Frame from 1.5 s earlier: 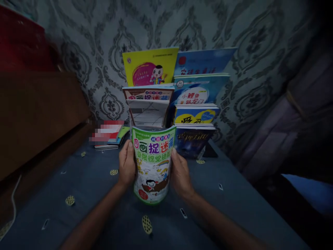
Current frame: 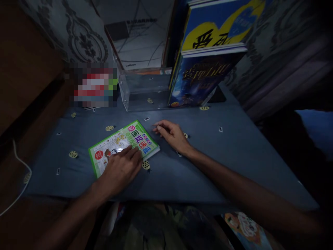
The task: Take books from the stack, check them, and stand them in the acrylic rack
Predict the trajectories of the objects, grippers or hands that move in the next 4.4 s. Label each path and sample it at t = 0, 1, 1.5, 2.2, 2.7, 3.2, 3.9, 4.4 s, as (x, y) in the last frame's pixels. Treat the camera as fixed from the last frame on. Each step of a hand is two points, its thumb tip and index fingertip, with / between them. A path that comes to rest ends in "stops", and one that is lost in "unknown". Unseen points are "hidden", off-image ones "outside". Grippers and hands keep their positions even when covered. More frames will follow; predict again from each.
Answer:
green picture puzzle book: (123, 149) (132, 142) (132, 142) (129, 145) (134, 129) (131, 21) (128, 1) (139, 10)
left hand: (139, 158)/(141, 155) (129, 163)/(129, 155) (131, 159)/(135, 153) (108, 142)/(109, 132) (111, 139)/(117, 127) (94, 56)/(107, 46) (102, 26)/(103, 7) (109, 32)/(105, 17)
right hand: (156, 127)/(153, 127) (149, 138)/(143, 135) (151, 136)/(145, 135) (146, 139)/(144, 129) (154, 133)/(153, 131) (165, 31)/(167, 35) (156, 11)/(159, 16) (169, 7)/outside

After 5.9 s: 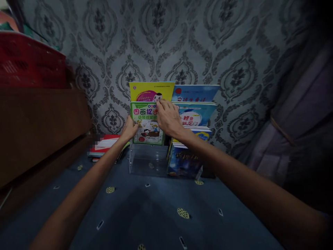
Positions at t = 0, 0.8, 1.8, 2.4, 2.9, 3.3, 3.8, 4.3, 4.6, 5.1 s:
red picture puzzle book: (105, 144) (105, 144) (105, 144) (105, 144) (105, 144) (106, 145) (104, 147) (98, 172) (105, 213) (113, 226)
small teal book: hidden hidden hidden hidden hidden hidden hidden (101, 149) (101, 149) (100, 167)
left hand: (137, 124)/(134, 119) (140, 109)/(138, 101) (137, 107)/(138, 99) (139, 110)/(135, 94) unknown
right hand: (158, 115)/(153, 101) (159, 114)/(153, 105) (160, 102)/(158, 104) (163, 106)/(158, 103) (165, 110)/(159, 105) (152, 176)/(141, 174) (146, 214)/(137, 212) stops

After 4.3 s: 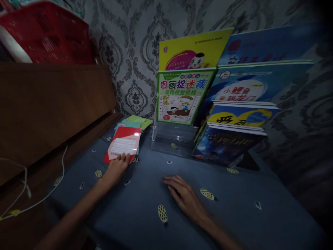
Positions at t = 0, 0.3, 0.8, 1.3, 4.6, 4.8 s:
red picture puzzle book: (124, 144) (131, 177) (137, 187) stops
small teal book: (126, 125) (126, 125) (125, 140) (124, 129) (129, 128) (130, 127)
left hand: (122, 163)/(129, 155) (126, 211)/(140, 196) (119, 150)/(112, 142) (113, 122)/(112, 128) (136, 120)/(136, 117) (126, 141)/(130, 127)
right hand: (169, 186)/(160, 183) (168, 185)/(160, 182) (167, 186)/(158, 183) (168, 185)/(160, 181) (171, 181)/(163, 175) (170, 183)/(162, 176)

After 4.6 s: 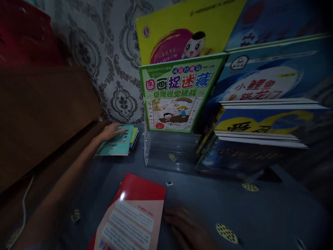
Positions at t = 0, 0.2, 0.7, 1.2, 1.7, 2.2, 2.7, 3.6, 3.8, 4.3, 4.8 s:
red picture puzzle book: (130, 221) (130, 221) (130, 221) (152, 234) (156, 233) (150, 228) (149, 224) (149, 230) (150, 230) (148, 231) (133, 214)
left hand: (123, 130)/(124, 126) (112, 159)/(117, 140) (113, 172)/(117, 159) (137, 234)/(137, 210) (135, 209)/(138, 194) (138, 200)/(143, 187) outside outside outside outside outside/(155, 235)
right hand: (173, 227)/(160, 218) (172, 228)/(159, 218) (170, 230)/(156, 224) (175, 223)/(167, 210) (143, 210)/(138, 194) (179, 204)/(169, 188) (180, 204)/(171, 189) outside outside outside outside

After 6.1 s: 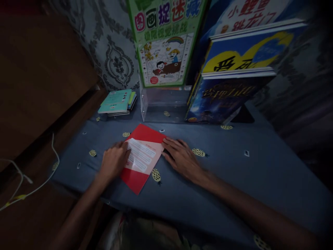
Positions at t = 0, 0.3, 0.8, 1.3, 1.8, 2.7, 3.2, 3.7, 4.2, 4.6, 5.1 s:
red picture puzzle book: (142, 156) (147, 159) (145, 158) (146, 157) (141, 161) (141, 161) (142, 165) (140, 188) (141, 153) (153, 156) (140, 161)
left hand: (129, 150)/(128, 148) (128, 150)/(131, 150) (130, 137)/(134, 135) (131, 136)/(135, 131) (167, 158)/(160, 152) (161, 155)/(160, 155) (128, 154)/(132, 150) (124, 168)/(131, 169) (123, 155)/(131, 148) (128, 124)/(140, 127) (137, 138)/(138, 136)
right hand: (163, 152)/(159, 144) (153, 142)/(150, 138) (123, 192)/(119, 186) (164, 143)/(162, 135) (176, 140)/(167, 136) (171, 150)/(162, 147) (148, 204)/(146, 183) (153, 219)/(145, 210) (168, 166)/(167, 173) (178, 139)/(171, 139) (172, 155)/(176, 163)

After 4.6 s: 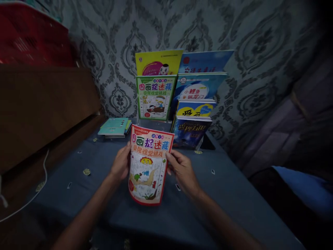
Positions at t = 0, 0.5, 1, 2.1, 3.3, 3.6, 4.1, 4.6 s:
red picture puzzle book: (149, 166) (134, 179) (132, 174) (138, 177) (137, 176) (138, 176) (143, 168) (148, 150)
left hand: (134, 142)/(140, 145) (133, 157)/(133, 155) (146, 184)/(143, 182) (127, 168)/(128, 165) (127, 166)/(128, 159) (126, 162)/(127, 155) (133, 151)/(133, 151) (129, 133)/(138, 139)
right hand: (165, 153)/(161, 155) (161, 170)/(164, 179) (159, 167)/(154, 164) (147, 169)/(143, 165) (147, 208)/(144, 189) (148, 199)/(146, 183) (158, 168)/(154, 161) (162, 148)/(158, 143)

